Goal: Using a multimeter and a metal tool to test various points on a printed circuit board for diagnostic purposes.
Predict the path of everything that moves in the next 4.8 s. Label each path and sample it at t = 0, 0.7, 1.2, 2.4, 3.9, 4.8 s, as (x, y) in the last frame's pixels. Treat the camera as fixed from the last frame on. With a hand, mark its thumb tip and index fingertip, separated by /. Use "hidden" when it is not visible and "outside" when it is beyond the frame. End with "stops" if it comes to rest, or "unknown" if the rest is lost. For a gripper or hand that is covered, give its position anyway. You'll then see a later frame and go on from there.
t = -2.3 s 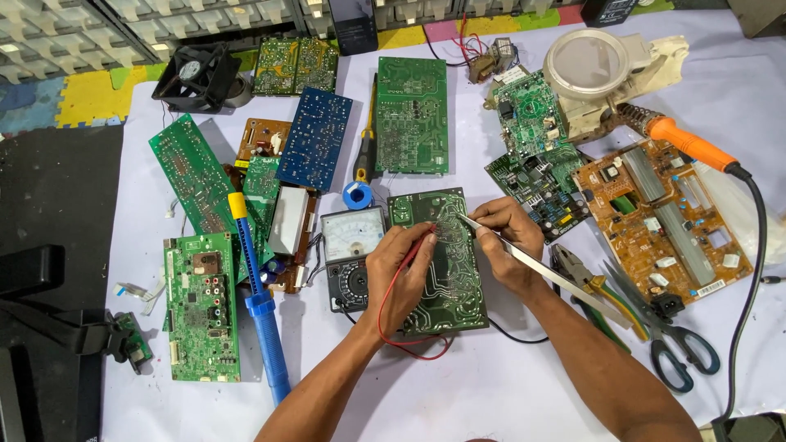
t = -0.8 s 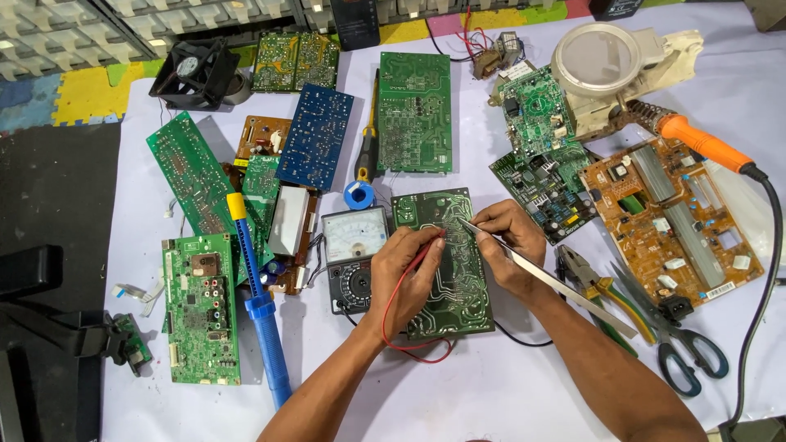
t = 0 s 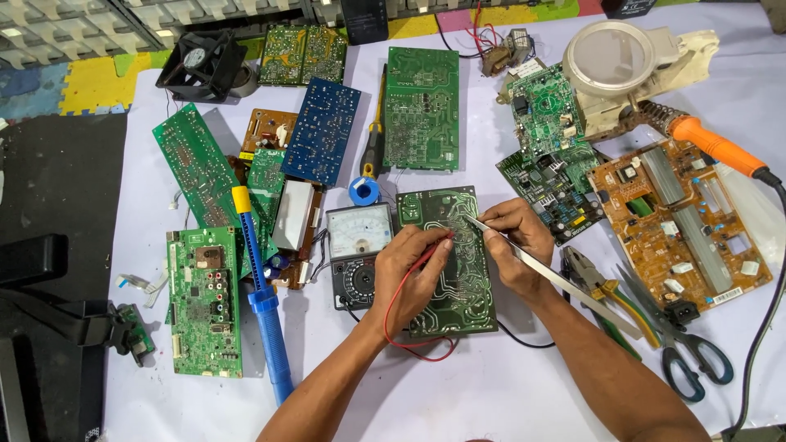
long metal tweezers: (551, 276) (556, 281) (552, 278) (548, 273) (569, 288) (544, 282)
right hand: (487, 230)/(490, 232) (484, 234)/(487, 236) (484, 232)/(487, 235) (474, 238)/(479, 233) (488, 248)/(491, 249) (482, 241)/(487, 236)

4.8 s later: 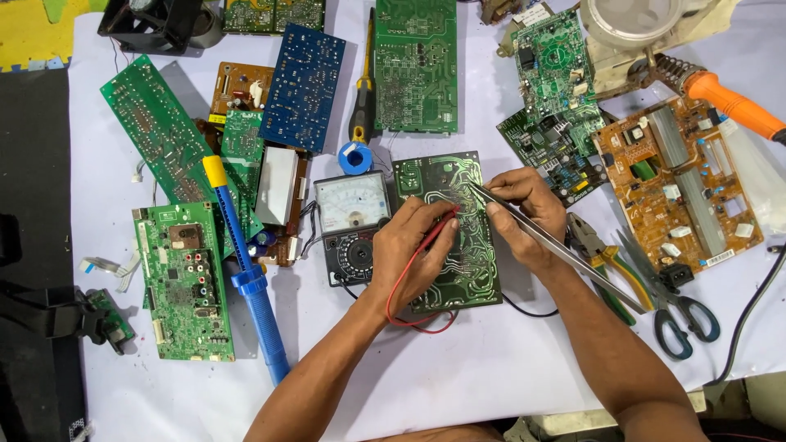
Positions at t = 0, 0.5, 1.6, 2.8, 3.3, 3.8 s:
long metal tweezers: (556, 247) (552, 256) (552, 259) (554, 257) (545, 262) (557, 271)
right hand: (490, 204)/(496, 199) (486, 203)/(490, 198) (485, 208)/(488, 202) (485, 210)/(489, 206) (481, 211)/(488, 205) (489, 220)/(493, 217)

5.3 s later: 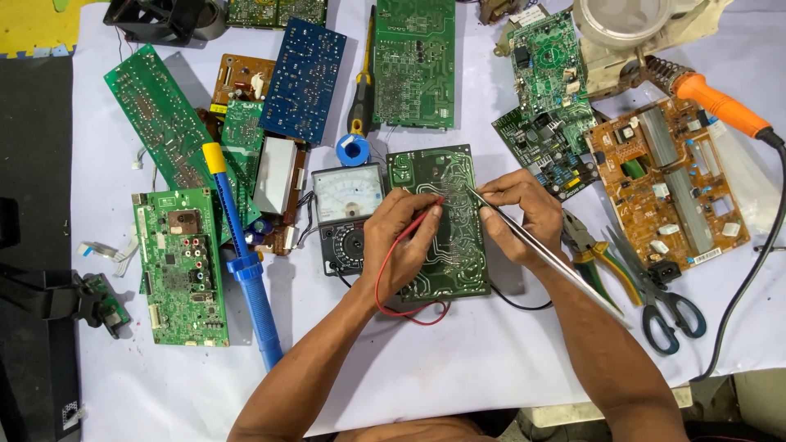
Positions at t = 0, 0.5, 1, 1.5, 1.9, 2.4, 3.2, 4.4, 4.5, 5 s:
long metal tweezers: (550, 258) (546, 251) (559, 248) (561, 235) (560, 237) (560, 237) (561, 233) (588, 227) (579, 229) (582, 229)
right hand: (482, 206)/(486, 202) (481, 205)/(485, 200) (485, 206)/(486, 202) (486, 199)/(486, 196) (486, 202)/(489, 200) (490, 199)/(493, 196) (490, 197)/(492, 197) (497, 210)/(497, 209) (498, 199)/(497, 197) (497, 209)/(497, 208)

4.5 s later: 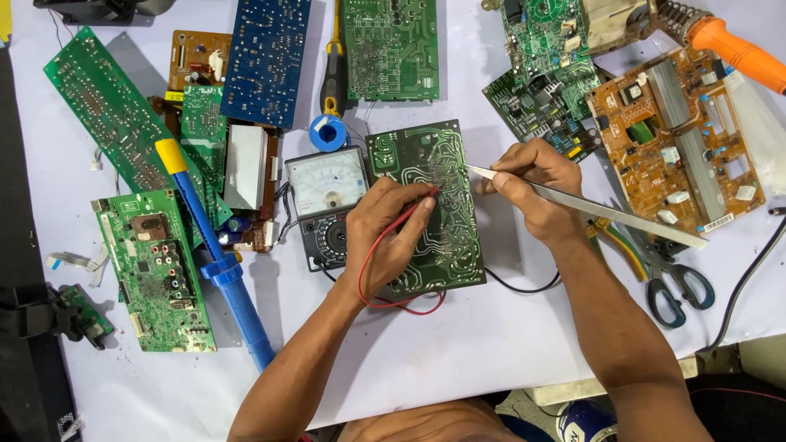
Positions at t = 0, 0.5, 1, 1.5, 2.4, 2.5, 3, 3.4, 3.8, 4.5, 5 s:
left hand: (428, 200)/(433, 187) (429, 199)/(431, 182) (433, 208)/(437, 195) (434, 215)/(437, 205) (434, 211)/(437, 200) (436, 215)/(439, 207) (434, 220)/(437, 211) (433, 223)/(439, 216) (435, 218)/(438, 212) stops
right hand: (496, 176)/(495, 174) (494, 187)/(495, 186) (499, 191)/(499, 189) (497, 190)/(496, 186) (493, 185)/(494, 183) (492, 190)/(494, 187) (492, 193)/(494, 190) (494, 190)/(495, 187) (493, 190)/(498, 190) (492, 196)/(496, 194) (491, 198)/(493, 195)

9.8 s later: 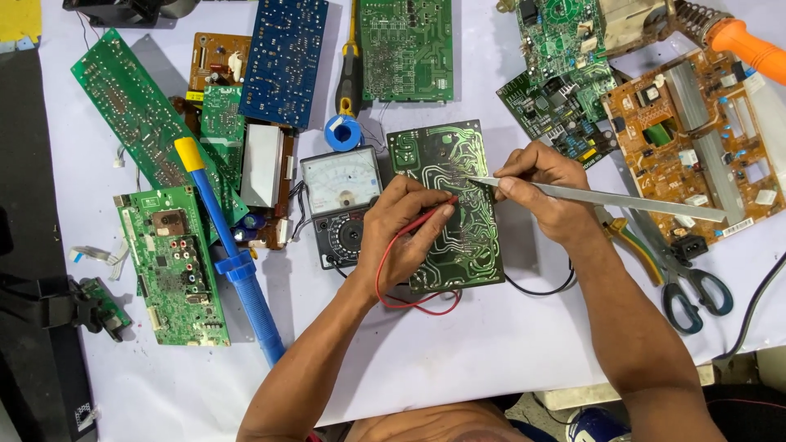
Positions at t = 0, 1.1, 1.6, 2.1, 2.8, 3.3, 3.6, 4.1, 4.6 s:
long metal tweezers: (596, 198) (591, 205) (586, 208) (592, 202) (597, 197) (533, 204) (494, 175) stops
black multimeter probe: hidden hidden hidden hidden (573, 254) (573, 254) (573, 254) (560, 240) (571, 189)
left hand: (448, 211)/(451, 198) (441, 199)/(442, 183) (445, 204)/(446, 189) (449, 209)/(450, 194) (445, 209)/(450, 201) (449, 212)/(447, 196) (446, 221)/(453, 201) (440, 202)/(446, 190) (443, 195)/(443, 184)
right hand: (503, 183)/(503, 178) (500, 185)/(502, 177) (501, 181)/(502, 175) (502, 191)/(504, 188) (503, 194)/(506, 191) (509, 155)/(511, 144) (557, 143)/(549, 132) (556, 239)/(565, 220) (579, 183)/(557, 130)

